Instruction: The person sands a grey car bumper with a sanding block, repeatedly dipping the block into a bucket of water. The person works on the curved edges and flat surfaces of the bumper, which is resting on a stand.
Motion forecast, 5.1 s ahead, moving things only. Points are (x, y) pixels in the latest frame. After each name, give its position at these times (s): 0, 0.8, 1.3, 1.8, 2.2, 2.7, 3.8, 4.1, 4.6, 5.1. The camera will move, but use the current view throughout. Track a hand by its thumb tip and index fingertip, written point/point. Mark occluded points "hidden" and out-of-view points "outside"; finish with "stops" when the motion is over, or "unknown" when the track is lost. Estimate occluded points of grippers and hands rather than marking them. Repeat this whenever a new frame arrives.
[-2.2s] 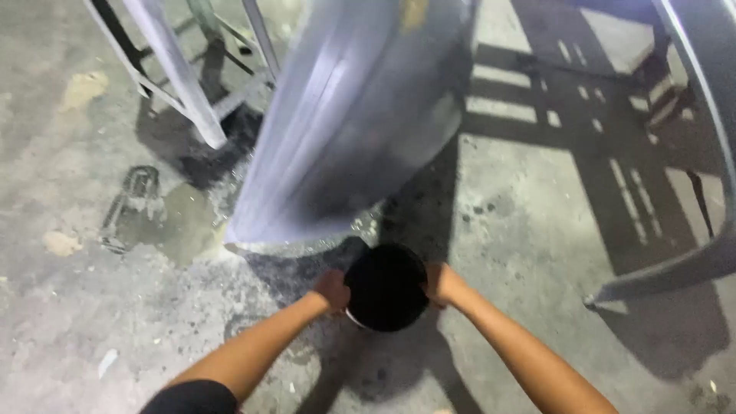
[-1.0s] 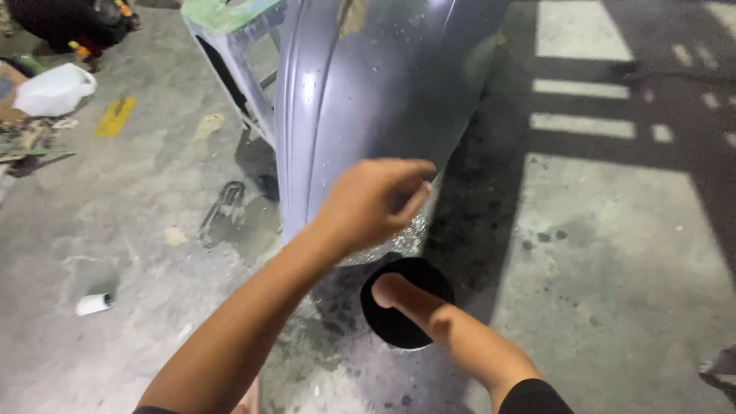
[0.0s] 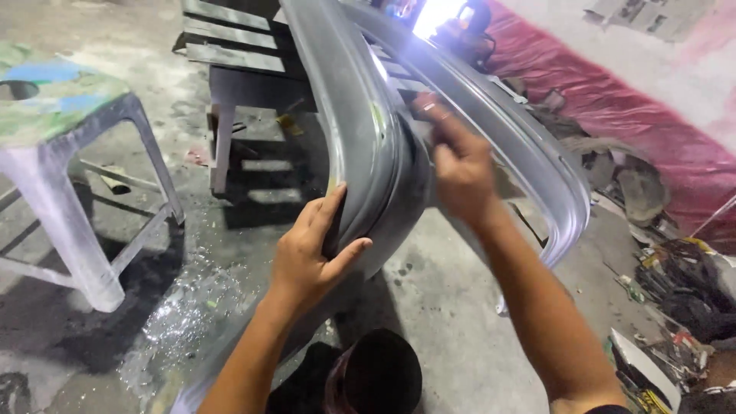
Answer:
black sanding block: (416, 110) (411, 106) (410, 105) (414, 114) (411, 110) (417, 126) (427, 195) (427, 134) (417, 208) (443, 182)
left hand: (368, 244)/(342, 184) (362, 241)/(342, 188) (350, 245)/(329, 198) (363, 243)/(340, 194) (365, 240)/(342, 191) (364, 242)/(341, 195) (363, 244)/(341, 195) (362, 243)/(338, 193) (421, 243)/(389, 186) (446, 203)/(441, 155)
right hand: (444, 153)/(418, 104) (422, 122)/(406, 98) (419, 119)/(403, 93) (422, 129)/(405, 109) (423, 115)/(404, 96) (427, 141)/(412, 118) (424, 228)/(416, 197) (430, 156)/(422, 129) (407, 248)/(417, 202) (468, 218)/(461, 207)

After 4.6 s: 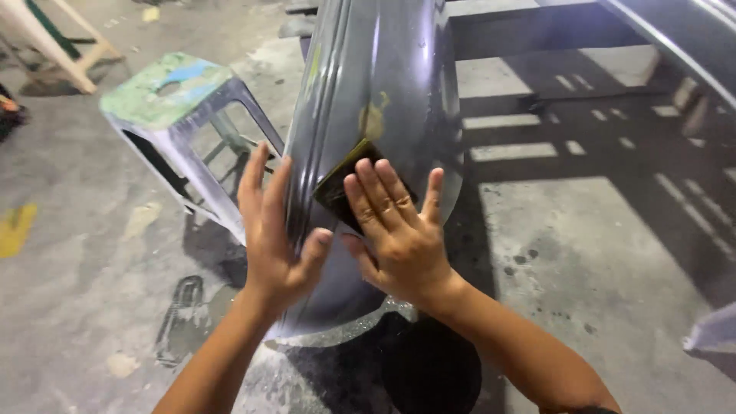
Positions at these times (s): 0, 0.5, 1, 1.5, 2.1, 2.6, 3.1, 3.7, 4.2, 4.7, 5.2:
black sanding block: (354, 186) (378, 151) (371, 127) (378, 140) (373, 175) (378, 153) (387, 128) (384, 162) (382, 165) (384, 150) (378, 125)
left hand: (329, 234)/(286, 159) (393, 181)/(368, 111) (407, 152)/(382, 83) (414, 166)/(382, 97) (411, 205)/(382, 131) (429, 181)/(391, 95) (440, 137)/(397, 74) (438, 194)/(395, 108) (435, 197)/(385, 111) (453, 173)/(395, 86) (434, 135)/(392, 71)
right hand: (340, 237)/(346, 179) (430, 205)/(418, 187) (459, 167)/(445, 126) (437, 167)/(445, 116) (442, 169)/(445, 119) (440, 174)/(444, 121) (438, 174)/(444, 123) (442, 173)/(444, 120) (436, 174)/(442, 121) (432, 172)/(442, 121) (425, 173)/(439, 122)

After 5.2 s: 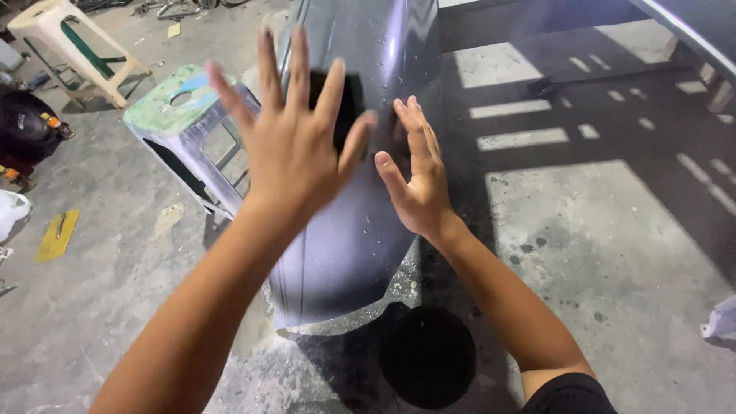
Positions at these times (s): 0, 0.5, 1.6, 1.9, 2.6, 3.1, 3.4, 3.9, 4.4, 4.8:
black sanding block: (329, 112) (342, 86) (339, 99) (338, 102) (296, 142) (323, 92) (307, 110) (297, 108) (290, 103) (298, 106)
left hand: (378, 117)/(341, 60) (355, 75)/(351, 53) unknown
right hand: (380, 155)/(395, 106) (390, 147)/(399, 103) (421, 366)/(430, 366) (417, 380)/(422, 377) (298, 106)/(330, 143) (248, 5)/(265, 35) outside/(295, 17) (282, 151)/(300, 84) (238, 178)/(305, 76) (245, 194)/(310, 84)

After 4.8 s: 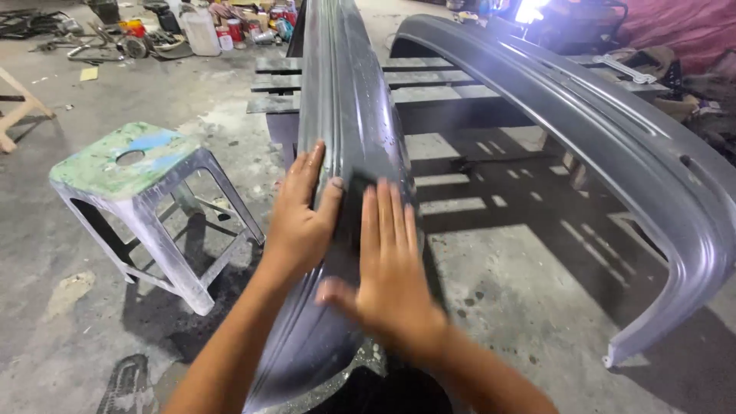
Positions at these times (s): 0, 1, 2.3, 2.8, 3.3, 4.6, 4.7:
black sanding block: (366, 207) (377, 194) (386, 214) (379, 183) (376, 181) (390, 222) (386, 183)
left hand: (336, 181)/(323, 140) (333, 183)/(330, 147) (334, 186)/(331, 151) (333, 187)/(330, 151) (334, 180)/(331, 149) (349, 158)/(347, 136) (349, 158)/(346, 136)
right hand: (319, 283)/(369, 188) (348, 237)/(374, 168) (364, 244)/(382, 181) (359, 207)/(377, 161) (369, 193)/(371, 157) (369, 228)/(375, 198) (372, 199)/(374, 170)

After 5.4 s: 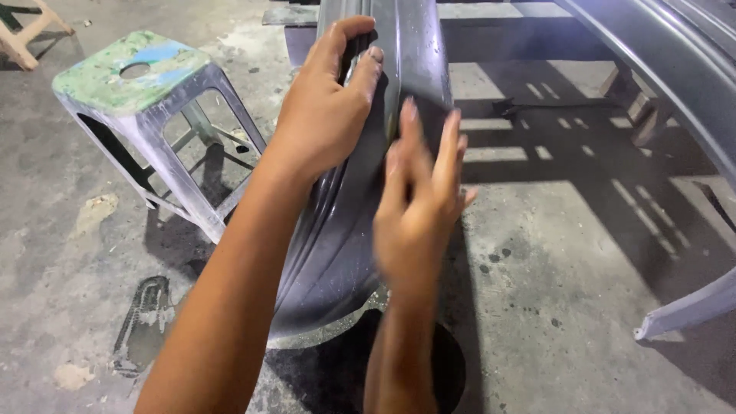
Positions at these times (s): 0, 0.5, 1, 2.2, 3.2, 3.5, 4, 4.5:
black sanding block: (423, 129) (421, 111) (425, 96) (421, 127) (417, 70) (420, 136) (423, 122) (424, 96)
right hand: (398, 144)/(404, 102) (403, 127)/(405, 91) (405, 119)/(411, 83) (401, 143)/(413, 107) (405, 77)/(433, 59) (388, 158)/(406, 125) (398, 146)/(414, 115) (405, 117)/(415, 88)

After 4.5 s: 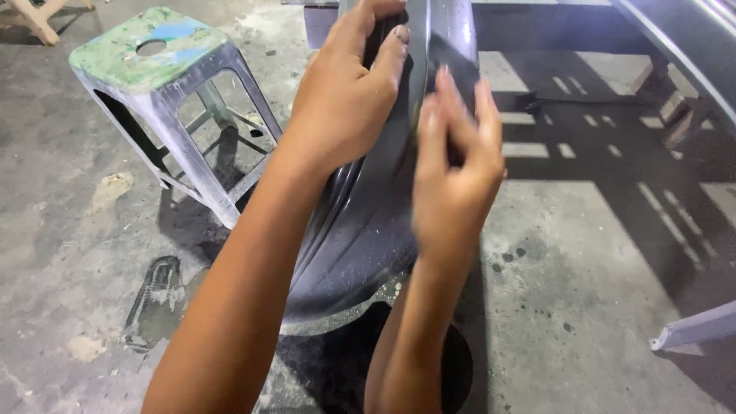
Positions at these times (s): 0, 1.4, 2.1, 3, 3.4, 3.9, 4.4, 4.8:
black sanding block: (452, 83) (448, 82) (448, 42) (438, 129) (426, 96) (418, 157) (415, 72) (412, 24)
left hand: (395, 35)/(404, 10) (393, 34)/(403, 9) (394, 34)/(403, 7) (385, 34)/(396, 11) (377, 34)/(391, 4) stops
right hand: (429, 105)/(442, 74) (425, 107)/(441, 79) (439, 62)/(448, 41) (406, 160)/(426, 128) (351, 176)/(420, 105) (306, 286)/(401, 172) (323, 198)/(419, 87) (353, 107)/(422, 32)

